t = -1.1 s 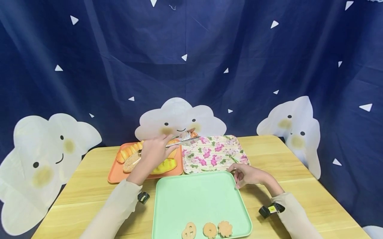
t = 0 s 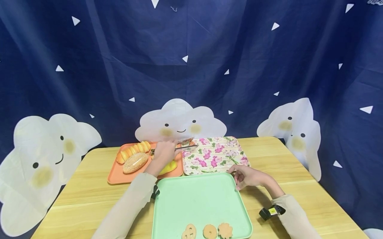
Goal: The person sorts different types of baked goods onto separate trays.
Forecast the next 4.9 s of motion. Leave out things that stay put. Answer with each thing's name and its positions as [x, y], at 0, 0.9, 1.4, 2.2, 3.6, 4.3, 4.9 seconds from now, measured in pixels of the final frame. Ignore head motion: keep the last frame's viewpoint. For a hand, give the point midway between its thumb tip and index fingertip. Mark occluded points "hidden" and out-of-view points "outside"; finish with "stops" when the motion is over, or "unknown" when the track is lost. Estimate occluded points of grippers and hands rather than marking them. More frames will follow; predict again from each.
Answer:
metal tongs: [178, 145] [177, 146] [175, 158] [168, 206] [174, 196] [166, 156] [170, 146]
oval smiley-face cookie: [189, 232] [189, 232] [189, 232] [189, 232] [197, 206] [191, 153] [191, 143]
left hand: [178, 147] [177, 147] [176, 159] [165, 207] [171, 198] [165, 159] [170, 147]

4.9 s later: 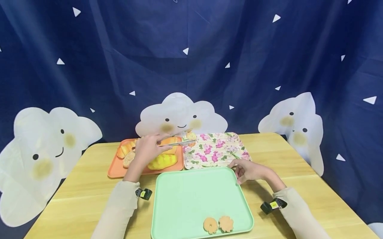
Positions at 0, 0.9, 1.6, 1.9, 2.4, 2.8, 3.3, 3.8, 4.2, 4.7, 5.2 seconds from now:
metal tongs: [171, 141] [173, 149] [174, 150] [172, 148] [174, 162] [189, 190] [191, 194] [195, 198] [192, 195] [183, 180] [178, 159]
oval smiley-face cookie: [191, 137] [190, 148] stops
round cookie with center hole: [211, 225] [211, 225] [211, 225] [211, 225] [211, 225] [211, 225] [213, 221] [214, 219] [211, 214] [205, 194] [202, 161]
left hand: [170, 142] [175, 150] [176, 151] [175, 149] [175, 165] [186, 191] [188, 197] [193, 200] [191, 197] [183, 184] [178, 161]

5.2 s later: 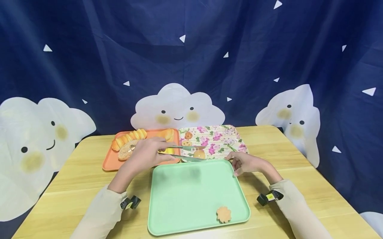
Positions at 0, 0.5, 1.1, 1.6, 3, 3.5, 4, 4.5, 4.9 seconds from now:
metal tongs: [175, 152] [179, 129] [183, 132] [176, 141] [183, 145] [190, 165] [195, 185] [197, 191] [202, 193]
round cookie with center hole: [199, 155] [193, 145] [193, 145] [193, 143] [198, 145] stops
left hand: [175, 154] [178, 130] [180, 133] [177, 142] [184, 146] [191, 166] [193, 186] [196, 193] [204, 196]

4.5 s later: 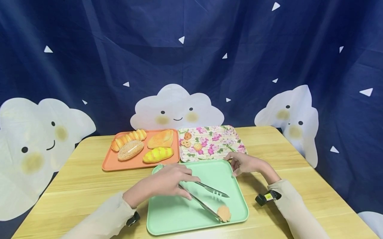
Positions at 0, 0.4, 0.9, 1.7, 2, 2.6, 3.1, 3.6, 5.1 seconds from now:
metal tongs: [196, 191] [201, 193] [202, 192] [196, 176] [193, 154] [191, 130] [189, 132] [188, 135] [168, 131]
flower-shaped cookie: [224, 214] [225, 212] [227, 207] [221, 186] [218, 157] [209, 126] [203, 128] [202, 133] [200, 138]
left hand: [195, 193] [202, 196] [204, 195] [197, 179] [193, 157] [190, 132] [189, 132] [188, 136] [168, 133]

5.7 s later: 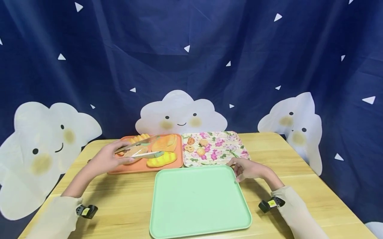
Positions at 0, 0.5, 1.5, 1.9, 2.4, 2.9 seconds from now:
metal tongs: [132, 151] [120, 169] [124, 177] [123, 180] stops
left hand: [132, 153] [121, 170] [124, 177] [124, 181] stops

